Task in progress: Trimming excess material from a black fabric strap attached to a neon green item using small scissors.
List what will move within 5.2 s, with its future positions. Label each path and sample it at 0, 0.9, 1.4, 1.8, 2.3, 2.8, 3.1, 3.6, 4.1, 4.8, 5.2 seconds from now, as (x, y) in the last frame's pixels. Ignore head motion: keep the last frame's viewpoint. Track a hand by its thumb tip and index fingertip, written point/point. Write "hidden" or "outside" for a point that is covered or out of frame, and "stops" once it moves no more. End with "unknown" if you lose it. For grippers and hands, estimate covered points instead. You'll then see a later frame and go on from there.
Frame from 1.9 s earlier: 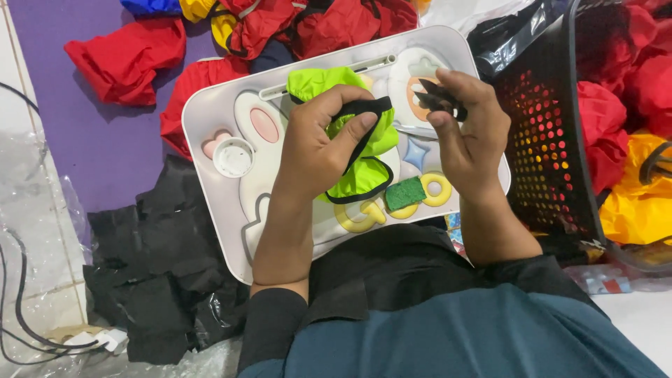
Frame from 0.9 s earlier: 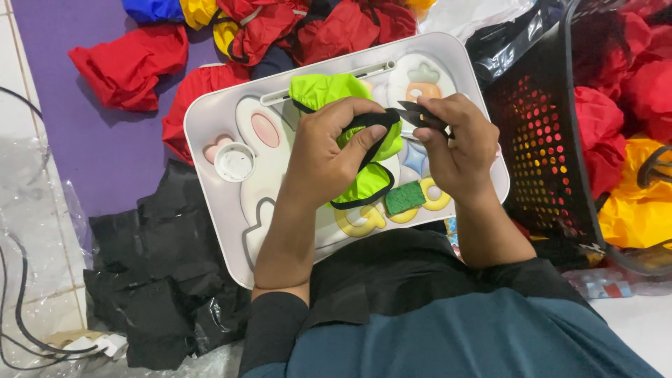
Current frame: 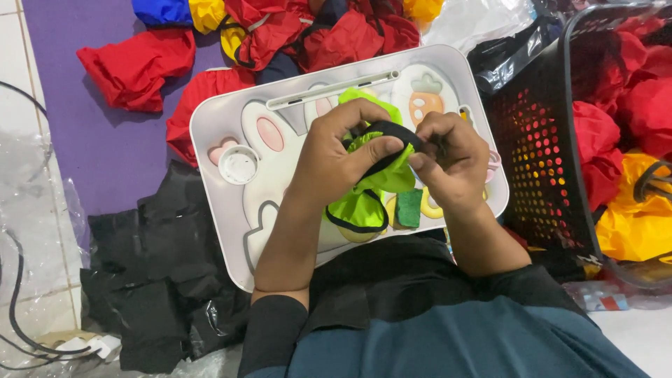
neon green fabric cover with black trim: (373, 163) (373, 161) (370, 159) (369, 160) (370, 160) (375, 158) (375, 152) (364, 146) (366, 143) (365, 152) (362, 153)
small black thread snips: (439, 150) (415, 133) (411, 133) (410, 135) (429, 134) (424, 140) (451, 144) (399, 178) (378, 181) (430, 141) (420, 138)
left hand: (398, 146)/(395, 131) (387, 132)/(382, 118) (387, 133)/(383, 120) (387, 134)/(384, 120) (390, 135)/(387, 122) (390, 137)/(386, 124) (382, 122)/(374, 115) (360, 118)/(345, 114) (363, 125)/(345, 108) (373, 137)/(363, 115) (375, 136)/(368, 115)
right hand: (409, 158)/(417, 143) (406, 146)/(412, 110) (405, 144)/(412, 116) (403, 147)/(410, 118) (419, 145)/(426, 114) (420, 149)/(427, 121) (440, 152)/(451, 124) (399, 181)/(398, 167) (383, 189)/(378, 172) (422, 152)/(434, 120) (404, 151)/(416, 121)

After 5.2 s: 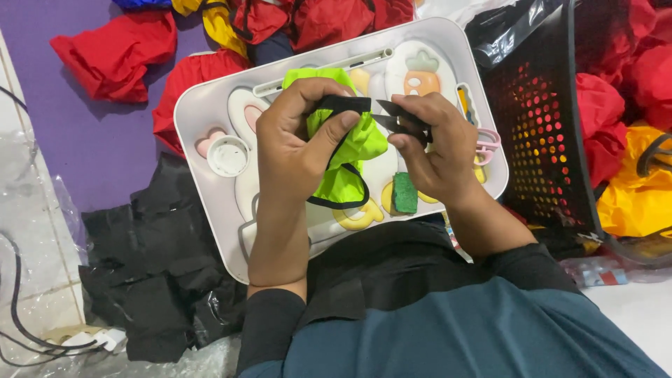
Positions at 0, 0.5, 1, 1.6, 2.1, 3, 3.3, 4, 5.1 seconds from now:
small black thread snips: (403, 120) (384, 118) (383, 120) (404, 120) (388, 122) (396, 119) (383, 121) (397, 118) (380, 120)
left hand: (354, 120)/(345, 97) (356, 124)/(348, 104) (356, 126)/(350, 107) (359, 127)/(351, 107) (359, 128)/(352, 108) (355, 126)/(348, 106) (358, 129)/(351, 108) (356, 125)/(346, 104) (355, 130)/(356, 107)
right hand: (388, 134)/(399, 101) (378, 129)/(385, 99) (380, 129)/(388, 104) (386, 131)/(406, 96) (377, 136)/(389, 103) (381, 132)/(393, 98) (374, 132)/(386, 101) (380, 129)/(396, 97) (377, 131)/(381, 103)

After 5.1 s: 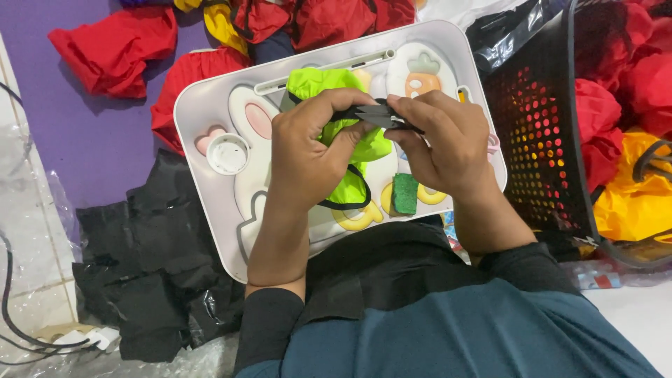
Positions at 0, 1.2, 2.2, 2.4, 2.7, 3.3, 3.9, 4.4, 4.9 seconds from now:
small black thread snips: (390, 118) (405, 117) (392, 114) (392, 114) (397, 115) (411, 118) (404, 120) (400, 121) (413, 118)
left hand: (365, 127)/(368, 104) (364, 129)/(364, 109) (362, 126)/(365, 105) (363, 126)/(365, 107) (362, 126)/(368, 112) (372, 124)/(365, 108) (351, 132)/(362, 116) (353, 133)/(366, 118) (361, 134)/(371, 118)
right hand: (385, 129)/(392, 101) (391, 128)/(404, 102) (391, 123)/(399, 96) (391, 122)/(399, 96) (392, 122)/(399, 98) (400, 128)/(418, 100) (399, 132)/(410, 100) (396, 129)/(406, 104) (402, 128)/(421, 100)

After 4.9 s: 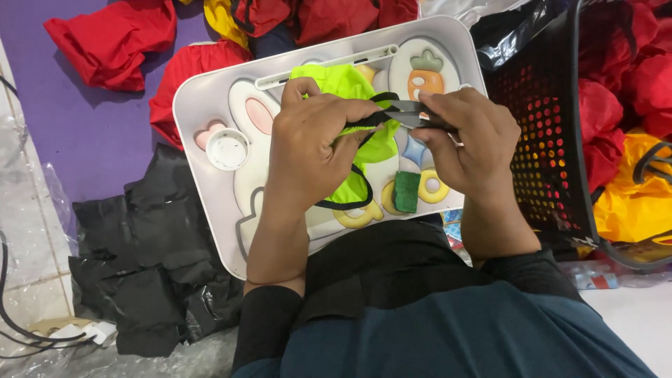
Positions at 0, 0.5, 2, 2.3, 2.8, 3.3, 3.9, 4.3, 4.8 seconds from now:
small black thread snips: (418, 116) (411, 121) (405, 116) (402, 117) (404, 120) (404, 121) (403, 119) (413, 115) (411, 119)
right hand: (406, 126)/(426, 97) (402, 130)/(418, 103) (394, 128)/(407, 95) (393, 128)/(407, 99) (395, 125)/(407, 104) (392, 133)/(407, 101) (393, 129)/(407, 100) (399, 123)/(420, 99) (399, 132)/(414, 101)

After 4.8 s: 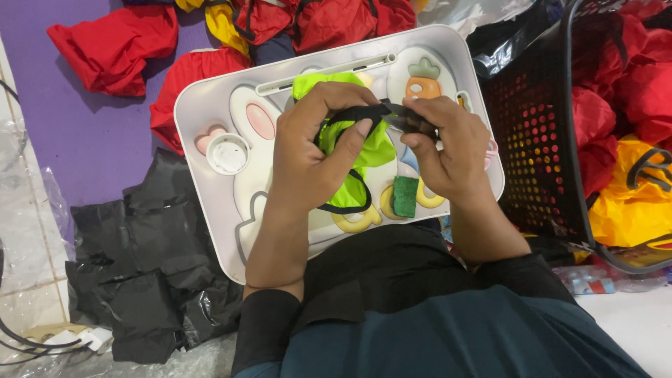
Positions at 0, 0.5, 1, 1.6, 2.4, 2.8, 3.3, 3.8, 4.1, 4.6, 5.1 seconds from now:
left hand: (368, 130)/(366, 112) (370, 131)/(372, 114) (374, 129)/(375, 111) (378, 135)/(375, 116) (379, 136)/(374, 120) (378, 137)/(375, 116) (379, 136)/(376, 116) (377, 138)/(374, 116) (378, 137)/(375, 116) (376, 133)/(375, 113) (365, 116)/(363, 98)

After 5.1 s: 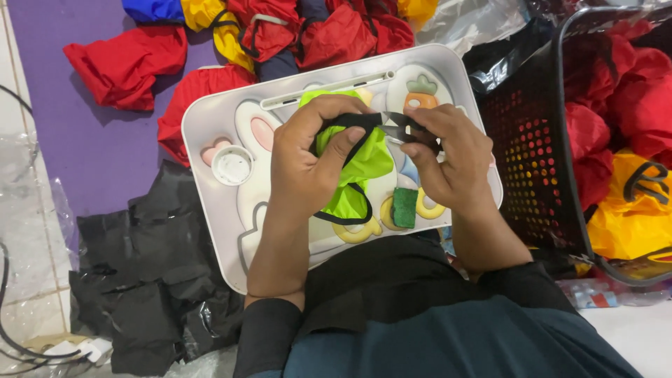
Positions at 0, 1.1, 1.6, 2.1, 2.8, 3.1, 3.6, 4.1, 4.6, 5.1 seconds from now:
neon green fabric cover with black trim: (352, 156) (359, 154) (362, 151) (365, 154) (370, 155) (365, 154) (358, 154) stops
small black thread snips: (408, 129) (422, 138) (435, 140) (435, 136) (404, 134) (401, 135) (397, 137) (407, 135) (397, 136) (428, 128)
left hand: (364, 133)/(362, 117) (375, 137)/(377, 128) (381, 147)/(383, 135) (371, 138)/(374, 127) (373, 135)/(376, 128) (376, 140)/(378, 131) (374, 138)/(377, 131) (375, 138)/(376, 131) (377, 144)/(379, 134) (352, 128)/(351, 119)
right hand: (400, 142)/(410, 113) (412, 151)/(414, 114) (431, 154)/(431, 116) (420, 149)/(431, 112) (402, 142)/(403, 111) (401, 143)/(404, 117) (401, 143)/(405, 119) (402, 141)/(403, 116) (399, 143)/(401, 122) (416, 137)/(416, 109)

